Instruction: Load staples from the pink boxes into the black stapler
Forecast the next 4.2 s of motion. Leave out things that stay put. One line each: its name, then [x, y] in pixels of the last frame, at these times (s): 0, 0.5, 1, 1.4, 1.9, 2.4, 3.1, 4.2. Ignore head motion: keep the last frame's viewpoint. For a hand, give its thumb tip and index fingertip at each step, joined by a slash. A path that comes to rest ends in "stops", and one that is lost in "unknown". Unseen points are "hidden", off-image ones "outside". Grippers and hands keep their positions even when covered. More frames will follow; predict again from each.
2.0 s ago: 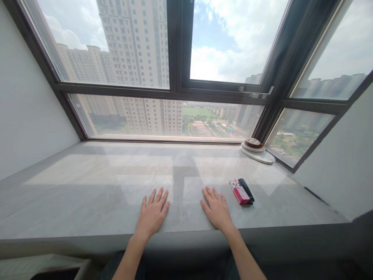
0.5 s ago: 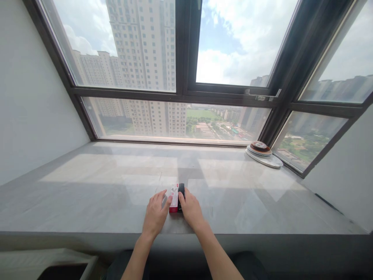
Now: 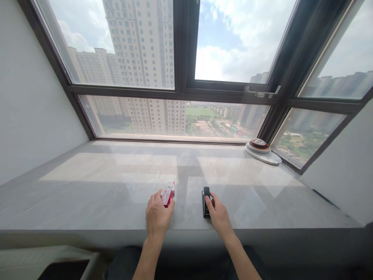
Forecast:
black stapler: [206, 201] [207, 201] [206, 202] [202, 197] [192, 197] [200, 197] stops
pink staple box: hidden [164, 202] [168, 203] [183, 209] [188, 210] [190, 211] [188, 211] [193, 210]
pink staple box: [167, 197] [141, 191] [135, 204] stops
left hand: [170, 198]/[163, 190] [146, 191]/[140, 186] [170, 201]/[170, 193] [183, 213]/[182, 204] [186, 217]/[187, 202] [185, 218]/[185, 209] [184, 216]/[184, 208] [186, 207]/[186, 212]
right hand: [208, 198]/[207, 194] [209, 199]/[209, 194] [204, 203]/[209, 193] [205, 201]/[201, 190] [195, 185]/[195, 185] [200, 204]/[202, 213] [187, 195]/[187, 198] [203, 207]/[207, 213]

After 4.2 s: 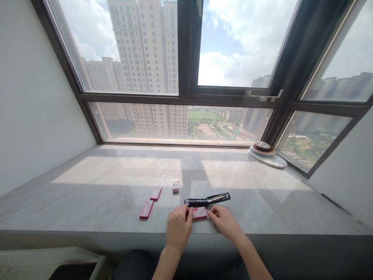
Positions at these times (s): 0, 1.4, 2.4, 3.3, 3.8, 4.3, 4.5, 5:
black stapler: [205, 201] [196, 199] [190, 203] [152, 199] stops
pink staple box: [199, 213] [162, 209] hidden hidden [143, 206] stops
small white staple box: [175, 186] [175, 186] [180, 192] [147, 192] stops
left hand: [192, 210]/[192, 215] [164, 205]/[161, 211] [181, 203]/[184, 193] [145, 198]/[151, 191] [189, 204]/[193, 195] unknown
right hand: [209, 211]/[213, 217] [194, 198]/[196, 195] [192, 200]/[191, 196] [156, 196]/[155, 194] [213, 200]/[213, 189] unknown

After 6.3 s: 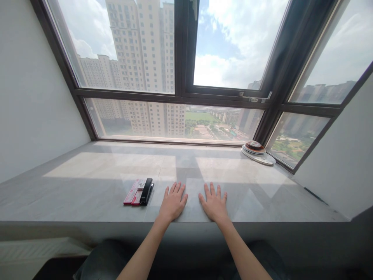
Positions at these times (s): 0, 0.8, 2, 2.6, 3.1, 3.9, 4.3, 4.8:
black stapler: [146, 191] [146, 191] [146, 191] [146, 191] [147, 190] [191, 188] [188, 184] [197, 186]
right hand: [201, 196]/[207, 185] [201, 193]/[207, 183] [201, 194]/[205, 184] [201, 194]/[206, 184] [144, 187]/[158, 174] [185, 185]/[185, 180] [185, 181]/[186, 182] [222, 184]/[222, 181]

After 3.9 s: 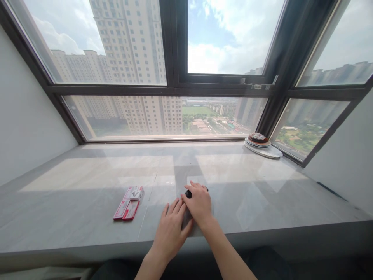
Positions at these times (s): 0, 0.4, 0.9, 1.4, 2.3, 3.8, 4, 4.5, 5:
pink staple box: [131, 210] [131, 210] [131, 210] [188, 211] [189, 209] [195, 212] stops
left hand: [191, 219]/[192, 202] [190, 214]/[188, 198] [162, 210]/[154, 195] [186, 217]/[188, 205] [186, 217]/[188, 205] [182, 206]/[180, 201] [182, 206]/[181, 202] [183, 206]/[182, 201] [176, 207]/[180, 198]
right hand: [184, 194]/[185, 187] [184, 188]/[185, 189] [229, 189]/[228, 185] [197, 206]/[197, 213] [194, 208]/[191, 210] [188, 197]/[189, 196] [188, 198]/[188, 205] [204, 188]/[204, 187] [195, 197]/[195, 197]

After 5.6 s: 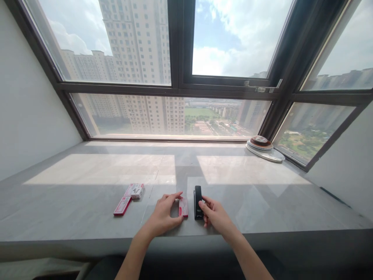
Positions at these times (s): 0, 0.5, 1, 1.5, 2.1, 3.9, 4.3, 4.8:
black stapler: [198, 202] [192, 202] [193, 202] [194, 201] [193, 201] [194, 199] [193, 200] [241, 194]
pink staple box: [122, 205] [122, 205] [166, 208] [186, 208] [186, 208] hidden hidden hidden
pink staple box: [129, 191] [129, 191] [129, 191] [129, 191] [129, 192] [186, 204] [187, 204] [237, 199]
small white staple box: [138, 191] [138, 191] [138, 191] [138, 191] [138, 191] [178, 192] [184, 190] [230, 186]
left hand: [179, 217]/[182, 193] [125, 206]/[117, 200] [166, 216]/[166, 200] [173, 197]/[173, 182] [130, 201]/[130, 184] [178, 190]/[177, 190] [182, 190]/[183, 191] [229, 183]/[225, 183]
right hand: [200, 202]/[198, 196] [202, 200]/[198, 200] [197, 203]/[196, 203] [199, 203]/[196, 203] [198, 203]/[196, 203] [188, 218]/[189, 203] [190, 219]/[190, 204] [241, 209]/[238, 204]

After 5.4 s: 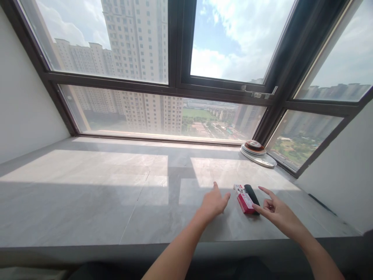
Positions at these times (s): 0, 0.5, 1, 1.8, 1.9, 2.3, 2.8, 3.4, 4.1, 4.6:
left hand: [230, 193]/[215, 183] [161, 209]/[163, 197] [164, 208]/[164, 192] unknown
right hand: [252, 207]/[256, 189] [193, 207]/[194, 193] [189, 209]/[195, 193] unknown

